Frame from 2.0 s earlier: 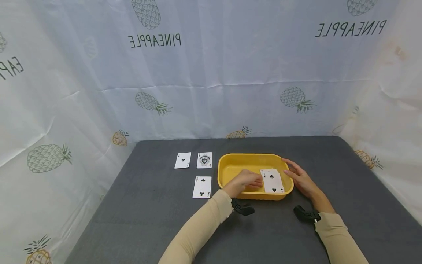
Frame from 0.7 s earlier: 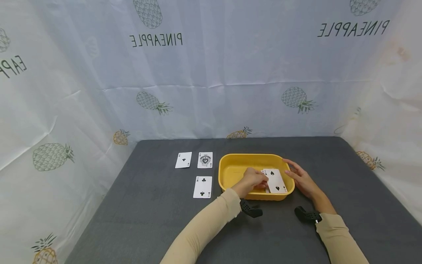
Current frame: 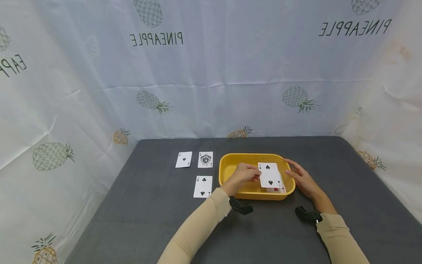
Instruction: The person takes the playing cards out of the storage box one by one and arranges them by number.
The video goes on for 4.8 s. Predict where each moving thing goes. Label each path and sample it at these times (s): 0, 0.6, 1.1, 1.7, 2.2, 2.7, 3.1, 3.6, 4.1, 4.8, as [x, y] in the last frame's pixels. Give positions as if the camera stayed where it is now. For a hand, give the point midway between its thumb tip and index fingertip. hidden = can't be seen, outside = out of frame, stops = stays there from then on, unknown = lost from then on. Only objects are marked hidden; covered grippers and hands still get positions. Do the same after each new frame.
two of spades playing card: [269, 175] [251, 170] [233, 170] [209, 173] [192, 177] [180, 181] [177, 183] stops
left hand: [263, 174] [244, 169] [225, 168] [200, 171] [183, 176] [172, 182] [170, 183] [170, 183] [168, 182] [182, 173]

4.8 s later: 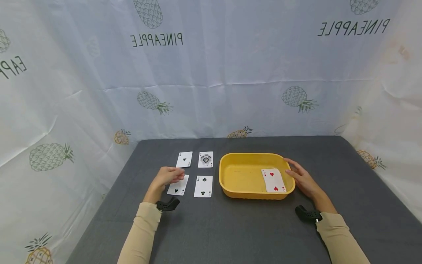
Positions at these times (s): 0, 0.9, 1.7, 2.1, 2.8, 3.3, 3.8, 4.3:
left hand: [182, 174] [224, 166] [257, 174] [265, 176] [269, 178] [275, 179] [271, 180] [268, 178]

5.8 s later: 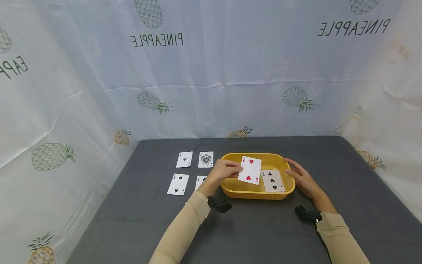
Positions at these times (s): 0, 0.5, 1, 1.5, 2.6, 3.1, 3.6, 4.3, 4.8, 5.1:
two of hearts playing card: [250, 170] [231, 166] [206, 162] [178, 165] [153, 182] stops
left hand: [243, 169] [223, 165] [196, 163] [168, 166] [143, 186] [140, 184] [147, 180] [180, 170] [211, 173] [228, 173]

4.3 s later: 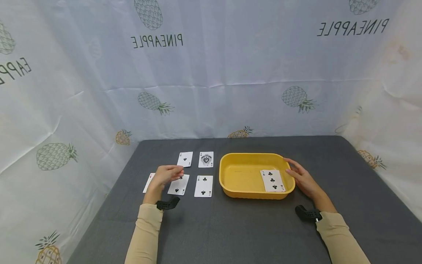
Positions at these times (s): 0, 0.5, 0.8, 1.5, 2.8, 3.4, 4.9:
three of clubs playing card: [272, 180] [272, 180] [272, 180] [272, 180] [275, 179] [275, 177] [267, 173]
left hand: [181, 170] [211, 172] [228, 173] [257, 178] [272, 179] [273, 180] [260, 174]

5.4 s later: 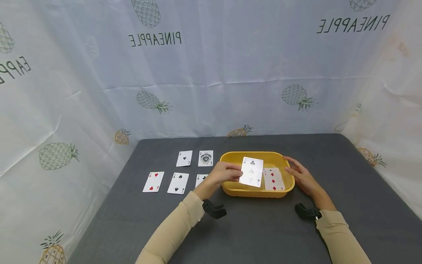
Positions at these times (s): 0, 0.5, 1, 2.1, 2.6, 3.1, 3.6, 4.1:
three of clubs playing card: [251, 172] [234, 181] [215, 191] [200, 216] [198, 217] stops
left hand: [244, 173] [225, 182] [206, 194] [192, 220] [189, 223] [188, 225] [186, 222] [196, 206]

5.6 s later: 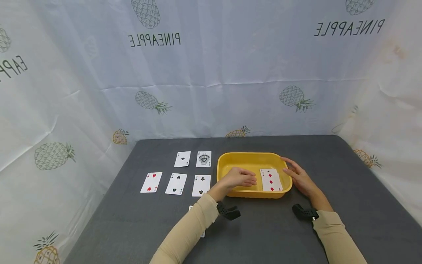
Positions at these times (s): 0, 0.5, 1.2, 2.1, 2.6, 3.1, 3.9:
three of diamonds playing card: [271, 180] [271, 180] [272, 180] [273, 176] [269, 172] [264, 172] [245, 168]
left hand: [257, 178] [260, 179] [269, 179] [267, 175] [262, 173] [256, 171] [236, 168]

